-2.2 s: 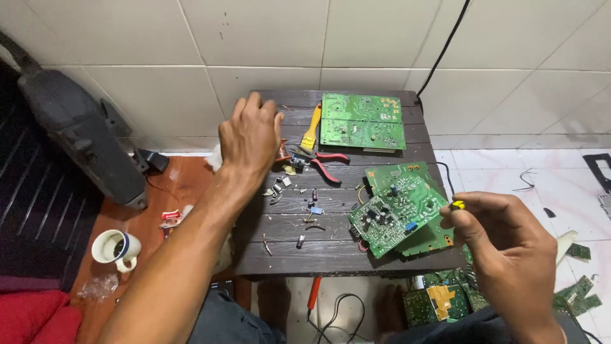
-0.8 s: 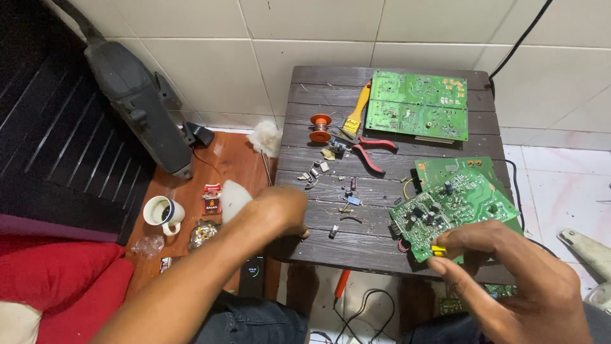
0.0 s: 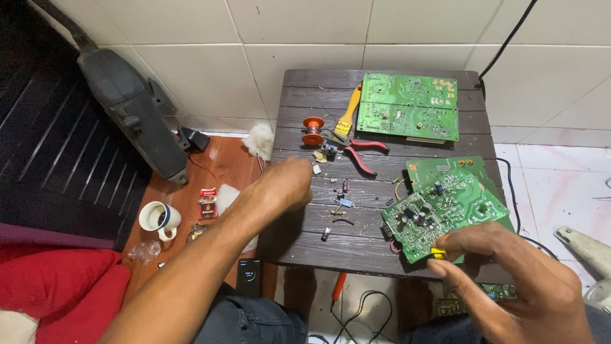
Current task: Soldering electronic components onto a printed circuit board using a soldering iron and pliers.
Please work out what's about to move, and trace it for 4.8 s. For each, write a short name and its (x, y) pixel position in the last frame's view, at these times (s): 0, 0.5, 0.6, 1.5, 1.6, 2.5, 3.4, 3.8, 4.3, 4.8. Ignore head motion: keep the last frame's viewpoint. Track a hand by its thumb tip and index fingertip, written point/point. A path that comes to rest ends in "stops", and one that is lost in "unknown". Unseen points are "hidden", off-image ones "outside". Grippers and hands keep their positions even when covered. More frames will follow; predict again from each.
large black capacitor: (329, 151) (329, 151) (329, 151) (346, 143) (363, 140) (436, 190) (447, 196) (450, 198) (458, 202) (439, 204)
small yellow component: (438, 253) (428, 258) (423, 261) (341, 209) stops
left hand: (299, 196)/(303, 198) (305, 171)/(307, 169) (306, 167)/(309, 164) (346, 156)/(341, 140) (352, 151)/(350, 138) (426, 208)/(431, 173) (408, 184)/(426, 188) (425, 197)/(433, 184) (433, 201)/(427, 188) (419, 201)/(416, 200)
right hand: (430, 264)/(440, 246) (431, 277)/(427, 257) (424, 280)/(419, 259) (357, 216)/(355, 188) (365, 192)/(378, 155) (417, 211)/(427, 170) (430, 211)/(442, 176) (431, 214)/(433, 177) (440, 212)/(460, 182) (417, 218)/(426, 183)

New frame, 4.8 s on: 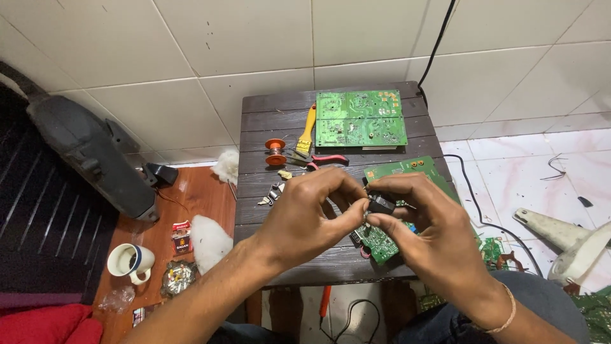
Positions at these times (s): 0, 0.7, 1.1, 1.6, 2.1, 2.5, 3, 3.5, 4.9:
orange soldering iron: (326, 299) (326, 299) (326, 299) (326, 299) (326, 299) (326, 299) (326, 299) (326, 299) (347, 342)
large black capacitor: (381, 205) (384, 201) (391, 199) (390, 205) (393, 204) (380, 204) (408, 189) (418, 201) (422, 199)
short brown wire piece: hidden hidden (346, 197) (333, 202) (335, 207) (316, 208) (299, 208) (286, 209) (286, 209)
left hand: (366, 204)/(363, 204) (363, 208)/(366, 198) (367, 205)/(369, 201) (369, 202)/(368, 202) (370, 210)/(371, 208) (349, 193)/(353, 194) (296, 195)/(290, 204) (325, 320)/(332, 315) outside
right hand: (369, 221)/(371, 188) (374, 212)/(376, 183) (377, 214)/(390, 181) (374, 209)/(381, 191) (382, 205)/(384, 191) (376, 218)/(371, 191) (398, 204)/(404, 174) (415, 214)/(411, 185) (422, 216)/(416, 187)

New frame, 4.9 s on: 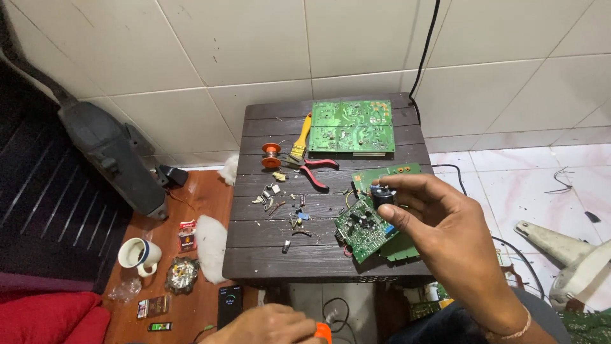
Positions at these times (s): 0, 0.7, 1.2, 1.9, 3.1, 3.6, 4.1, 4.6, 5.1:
orange soldering iron: (323, 333) (233, 292) (248, 273) (247, 271) (247, 273) (249, 275) (247, 275) (239, 270) (236, 263)
large black capacitor: (383, 196) (354, 189) (336, 204) (333, 208) (328, 214) (326, 217) (324, 217) (330, 211) (349, 201)
left hand: (316, 343)/(310, 339) (259, 286)/(246, 277) (266, 268)/(257, 255) (265, 265)/(258, 251) (265, 269)/(259, 253) (267, 271)/(261, 255) (265, 270)/(259, 255) (257, 264)/(249, 249) (252, 258)/(250, 244)
right hand: (381, 210)/(379, 185) (352, 203)/(354, 180) (333, 217)/(336, 194) (329, 221)/(331, 197) (324, 232)/(326, 197) (324, 233)/(325, 199) (321, 233)/(323, 201) (330, 228)/(329, 198) (353, 212)/(348, 185)

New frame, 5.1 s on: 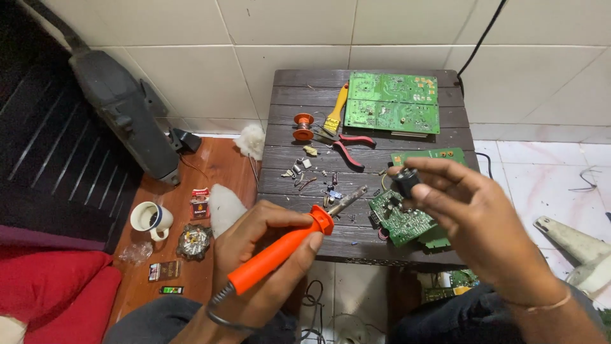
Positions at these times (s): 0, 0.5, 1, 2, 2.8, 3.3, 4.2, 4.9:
orange soldering iron: (294, 241) (292, 219) (334, 189) (387, 174) (390, 194) (401, 193) (404, 196) (405, 189)
large black capacitor: (407, 183) (477, 168) (479, 177) (482, 172) (491, 175) (490, 180) (463, 199) (468, 198)
green circuit board with blue component: (415, 210) (415, 210) (415, 210) (438, 190) (435, 196) (445, 201) (445, 206) (445, 199)
left hand: (315, 237)/(312, 222) (313, 208)/(310, 205) (357, 177)/(354, 177) (421, 202)/(410, 177) (408, 257)/(404, 196) (410, 249)/(414, 195) (423, 256)/(419, 196) (432, 250)/(423, 192)
right hand: (414, 195)/(405, 165) (493, 163)/(463, 149) (478, 191)/(472, 163) (484, 182)/(488, 155) (492, 184)/(495, 163) (491, 192)/(492, 166) (470, 212)/(463, 184) (469, 212)/(462, 181)

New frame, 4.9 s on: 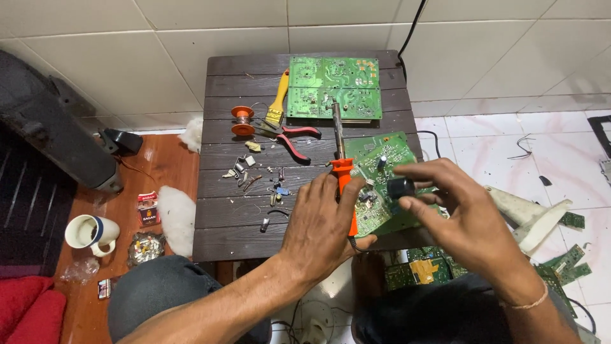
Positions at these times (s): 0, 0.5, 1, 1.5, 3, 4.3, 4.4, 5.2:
orange soldering iron: (344, 182) (346, 181) (346, 182) (348, 182) (358, 187) (365, 192) (364, 193) (359, 188)
large black capacitor: (400, 188) (389, 212) (386, 214) (413, 189) (405, 185) (399, 189) (399, 190) (447, 181)
green circuit board with blue component: (381, 189) (383, 185) (383, 185) (386, 190) (389, 195) (388, 198) (389, 199) (399, 195)
left hand: (374, 239)/(360, 184) (373, 236)/(361, 182) (371, 236)/(360, 184) (371, 241)/(363, 184) (372, 243)/(372, 189) (370, 243)/(377, 192) stops
right hand: (401, 202)/(393, 171) (383, 225)/(370, 198) (382, 228)/(369, 196) (415, 203)/(410, 173) (414, 196)/(412, 171) (402, 202)/(405, 173) (403, 203)/(407, 173) (452, 193)/(451, 164)

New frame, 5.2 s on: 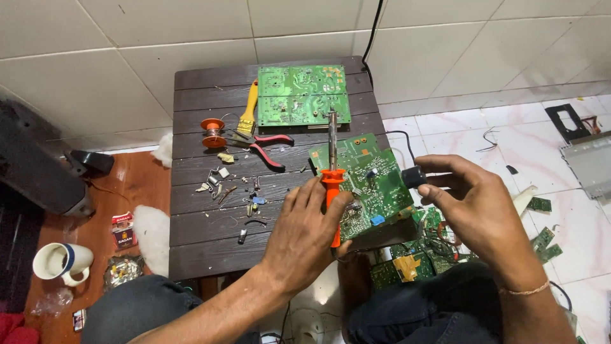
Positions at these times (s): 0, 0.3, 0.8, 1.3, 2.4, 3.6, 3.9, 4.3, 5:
orange soldering iron: (332, 191) (331, 191) (331, 191) (331, 191) (334, 190) (335, 191) (332, 189) (326, 187) (319, 191)
large black capacitor: (412, 178) (399, 187) (389, 196) (381, 198) (376, 201) (377, 204) (379, 201) (375, 206) (349, 240)
left hand: (348, 242)/(346, 196) (349, 242)/(345, 197) (349, 243)/(343, 195) (354, 244)/(343, 196) (353, 246)/(347, 198) (353, 248)/(349, 200) (351, 247)/(345, 198) (359, 249)/(340, 193) (353, 267)/(339, 192)
right hand: (418, 188)/(415, 161) (407, 199)/(403, 170) (398, 204)/(390, 180) (389, 205)/(382, 181) (387, 209)/(374, 182) (388, 210)/(372, 191) (391, 210)/(376, 184) (383, 217)/(375, 189) (361, 242)/(340, 227)

